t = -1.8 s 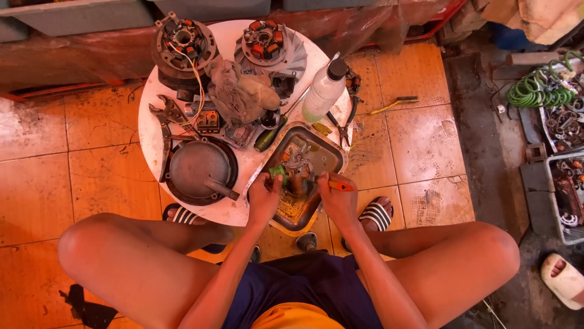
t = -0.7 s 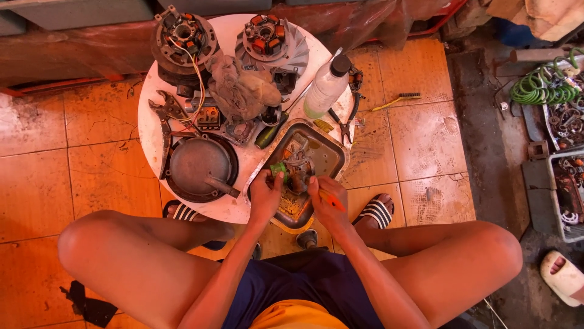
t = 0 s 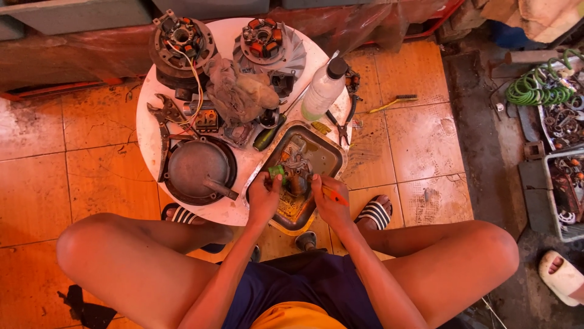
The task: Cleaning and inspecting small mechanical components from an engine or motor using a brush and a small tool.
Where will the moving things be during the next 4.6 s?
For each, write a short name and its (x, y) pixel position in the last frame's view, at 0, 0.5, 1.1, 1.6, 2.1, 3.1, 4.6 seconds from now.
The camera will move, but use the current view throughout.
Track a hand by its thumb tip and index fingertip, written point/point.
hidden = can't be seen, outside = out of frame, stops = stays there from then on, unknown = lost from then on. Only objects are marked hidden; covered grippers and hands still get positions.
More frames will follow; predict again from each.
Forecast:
orange-handled paintbrush: (327, 191) (316, 196) (311, 196) (313, 194) (312, 195) (322, 188) (337, 182)
right hand: (318, 175)/(310, 190) (306, 180)/(301, 191) (301, 181)/(298, 197) (304, 180)/(299, 190) (303, 180)/(302, 198) (312, 183)/(318, 202) (330, 167)/(319, 188)

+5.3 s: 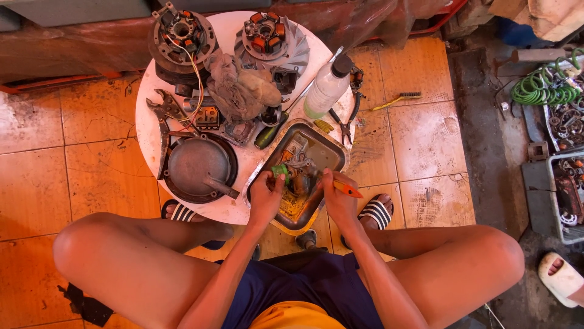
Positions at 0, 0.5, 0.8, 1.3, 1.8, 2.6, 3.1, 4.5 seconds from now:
orange-handled paintbrush: (336, 185) (334, 192) (322, 191) (320, 179) (315, 187) (320, 196) (319, 198) (333, 186)
right hand: (329, 168)/(319, 185) (326, 172)/(314, 188) (311, 174)/(305, 188) (307, 170)/(308, 188) (305, 172)/(301, 192) (310, 179)/(303, 189) (308, 182)/(303, 192) (327, 173)/(321, 191)

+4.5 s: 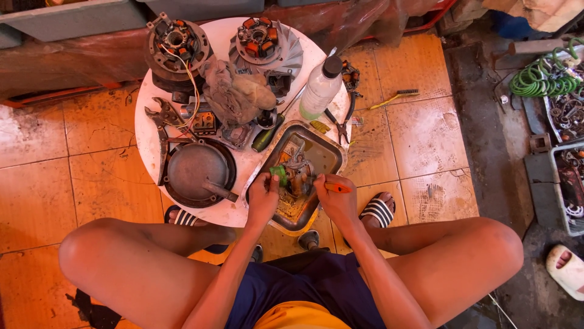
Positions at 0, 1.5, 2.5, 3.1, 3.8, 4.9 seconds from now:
orange-handled paintbrush: (329, 186) (316, 195) (330, 186) (338, 188) (329, 178) (350, 177)
left hand: (273, 176)/(278, 185) (273, 175)/(277, 185) (273, 174)/(278, 183) (276, 172)/(280, 182) (279, 172)/(280, 183) (266, 163)/(274, 173)
right hand: (324, 173)/(318, 192) (307, 184)/(313, 205) (324, 179)/(318, 196) (329, 169)/(319, 184) (322, 165)/(315, 177) (342, 168)/(333, 190)

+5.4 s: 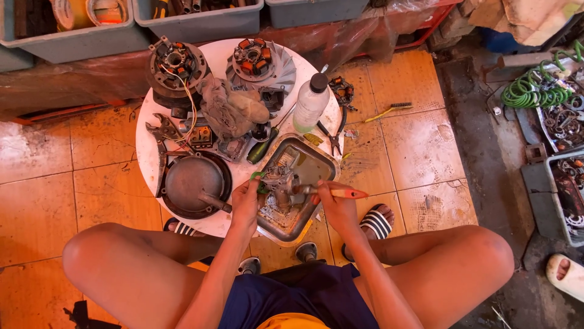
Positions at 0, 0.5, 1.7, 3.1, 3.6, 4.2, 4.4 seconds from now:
orange-handled paintbrush: (328, 192) (331, 189) (333, 206) (334, 186) (330, 186) (325, 189) (329, 186)
metal carburetor with green end: (276, 186) (274, 186) (271, 183) (279, 188) (284, 201) (277, 198) (281, 191)
left hand: (257, 176)/(263, 186) (255, 178)/(260, 189) (255, 181)/(260, 189) (266, 188)/(267, 194) (279, 196)/(273, 211) (268, 193)/(268, 200) (271, 191)/(272, 192)
right hand: (318, 180)/(312, 201) (323, 176)/(311, 195) (320, 187)/(313, 199) (327, 175)/(321, 196) stops

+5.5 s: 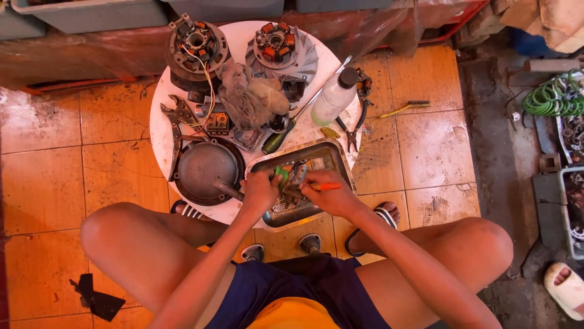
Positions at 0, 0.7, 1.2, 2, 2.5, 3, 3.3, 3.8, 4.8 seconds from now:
orange-handled paintbrush: (317, 186) (322, 180) (324, 182) (342, 171) (330, 180) (326, 181) (327, 185) (324, 195) (322, 193)
right hand: (302, 183)/(307, 192) (309, 179)/(311, 181) (312, 178)/(317, 184) (336, 168)/(341, 176) (320, 181)/(319, 183) (314, 177)/(315, 178) (311, 177)/(314, 183) (305, 188)/(309, 193) (305, 182)/(310, 189)

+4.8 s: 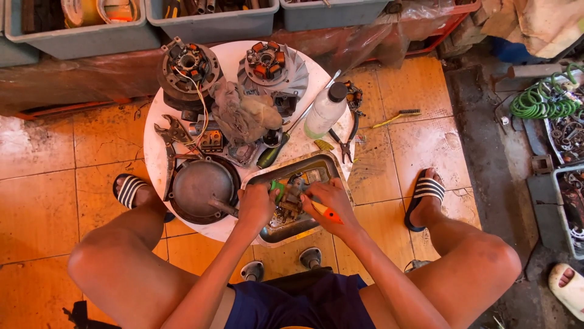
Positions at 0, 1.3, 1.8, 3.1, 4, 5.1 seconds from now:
orange-handled paintbrush: (318, 207) (324, 197) (325, 192) (326, 191) (336, 182) (342, 222)
right hand: (301, 196)/(307, 203) (309, 191)/(312, 193) (314, 185)/(317, 193) (313, 178)/(315, 189) (322, 182)/(319, 193) (326, 208)/(323, 212)

